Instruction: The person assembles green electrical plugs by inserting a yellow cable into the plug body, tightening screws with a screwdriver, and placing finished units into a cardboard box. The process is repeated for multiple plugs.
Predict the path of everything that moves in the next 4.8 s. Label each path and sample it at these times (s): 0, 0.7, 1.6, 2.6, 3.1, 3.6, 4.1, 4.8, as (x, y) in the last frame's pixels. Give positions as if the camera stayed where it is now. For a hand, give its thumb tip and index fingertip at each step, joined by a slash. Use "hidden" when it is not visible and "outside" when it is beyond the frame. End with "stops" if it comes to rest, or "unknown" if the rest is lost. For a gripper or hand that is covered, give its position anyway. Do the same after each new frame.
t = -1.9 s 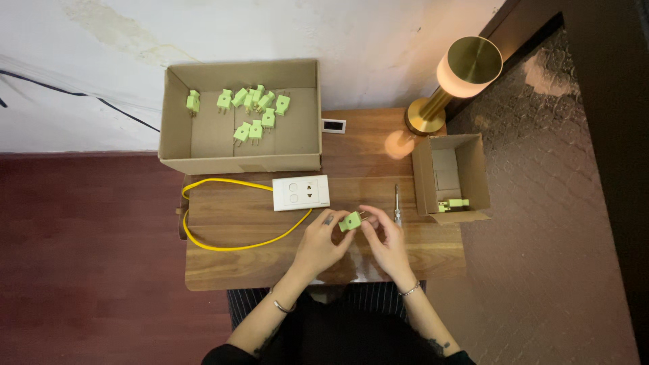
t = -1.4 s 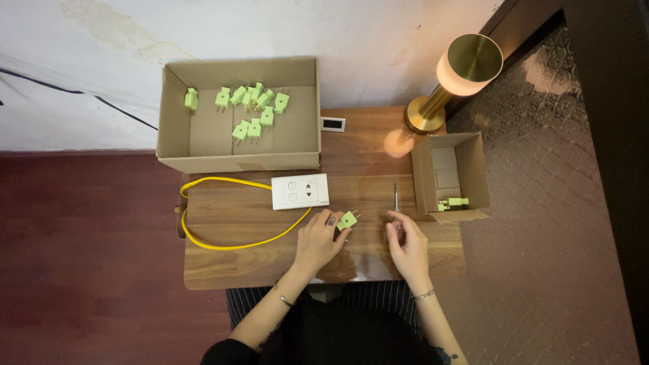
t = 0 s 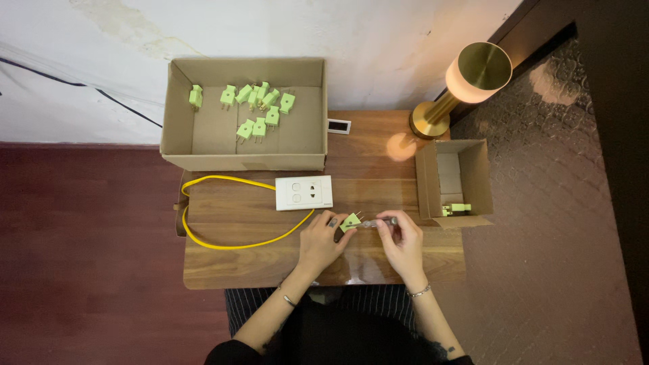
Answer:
clear-handled screwdriver: (373, 223) (368, 218) (361, 215) stops
right hand: (378, 221)/(378, 218) (376, 214)/(377, 213) (354, 217)/(355, 202) (358, 221)/(358, 208) (357, 219)/(352, 216) (364, 216)/(358, 202) stops

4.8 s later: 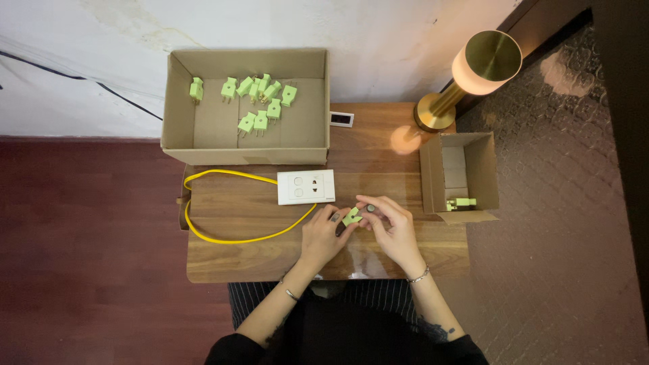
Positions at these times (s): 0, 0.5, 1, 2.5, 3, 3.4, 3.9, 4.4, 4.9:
right hand: (365, 212)/(357, 199) (369, 213)/(359, 203) (371, 212)/(363, 206) (370, 213)/(362, 213) (363, 221)/(360, 214) (367, 211)/(358, 208) (361, 216)/(355, 207) (357, 221)/(357, 214) (357, 218)/(359, 208)

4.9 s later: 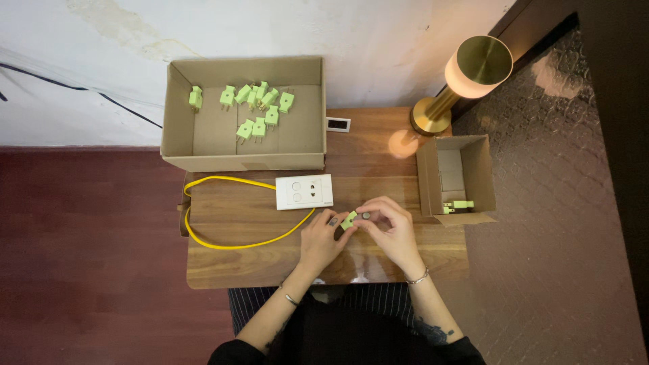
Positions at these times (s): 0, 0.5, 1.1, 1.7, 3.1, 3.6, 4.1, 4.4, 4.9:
right hand: (354, 221)/(356, 211) (363, 216)/(353, 206) (360, 217)/(351, 211) (354, 220)/(356, 212) (353, 224)/(358, 209) (355, 221)/(363, 213) (371, 215)/(363, 203) (359, 222)/(365, 214) (369, 216)/(358, 204)

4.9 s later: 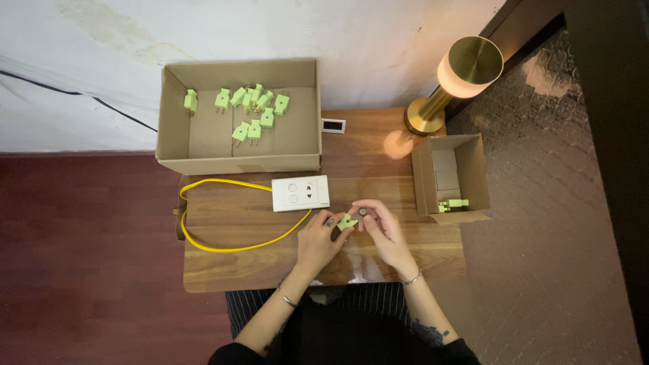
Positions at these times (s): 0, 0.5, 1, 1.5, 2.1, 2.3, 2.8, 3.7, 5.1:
green plug cover: hidden hidden hidden hidden hidden hidden hidden (346, 232) (357, 210)
clear-handled screwdriver: (358, 215) (360, 217) (359, 216) (397, 214) (407, 219) stops
left hand: (350, 230)/(343, 217) (350, 231)/(343, 217) (350, 232)/(343, 218) (350, 232)/(343, 218) (349, 245)/(344, 230) (347, 245)/(342, 232) stops
right hand: (365, 216)/(354, 204) (353, 219)/(362, 210) (360, 217)/(352, 209) (401, 231)/(405, 231) (405, 237)/(414, 236) (406, 238)/(412, 234) (354, 243)/(352, 225) (353, 245)/(351, 226) (361, 220)/(363, 205)

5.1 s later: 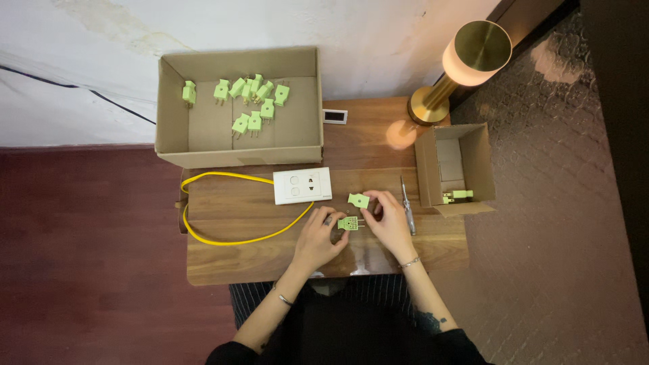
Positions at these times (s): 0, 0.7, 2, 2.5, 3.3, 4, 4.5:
brass plug prong: (359, 220) (359, 220) (361, 220) (361, 219) (360, 218) (364, 203) (365, 203)
right hand: (364, 211)/(365, 196) (360, 212)/(352, 204) (369, 221)/(365, 218) (369, 221)/(365, 218) (367, 221)/(363, 219) (373, 214)/(369, 207) (366, 229)/(363, 222)

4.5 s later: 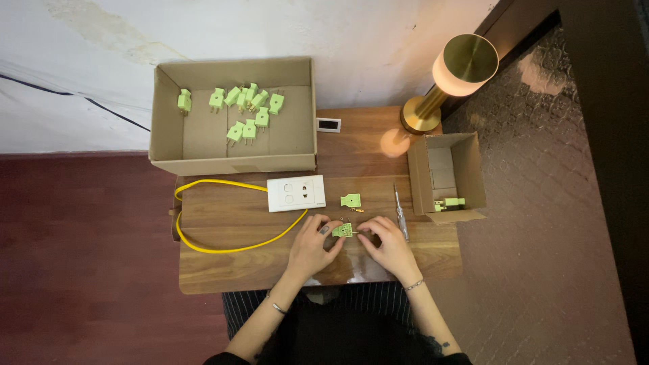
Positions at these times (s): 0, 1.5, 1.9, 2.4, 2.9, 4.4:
brass plug prong: (355, 232) (356, 212) stops
left hand: (341, 241)/(341, 226) (342, 239)/(342, 225) (344, 240)/(342, 223) (308, 224)/(300, 218) (314, 237)/(319, 239) (325, 232)/(320, 237)
right hand: (360, 237)/(357, 229) (361, 223)/(359, 219) (348, 237)/(349, 224) stops

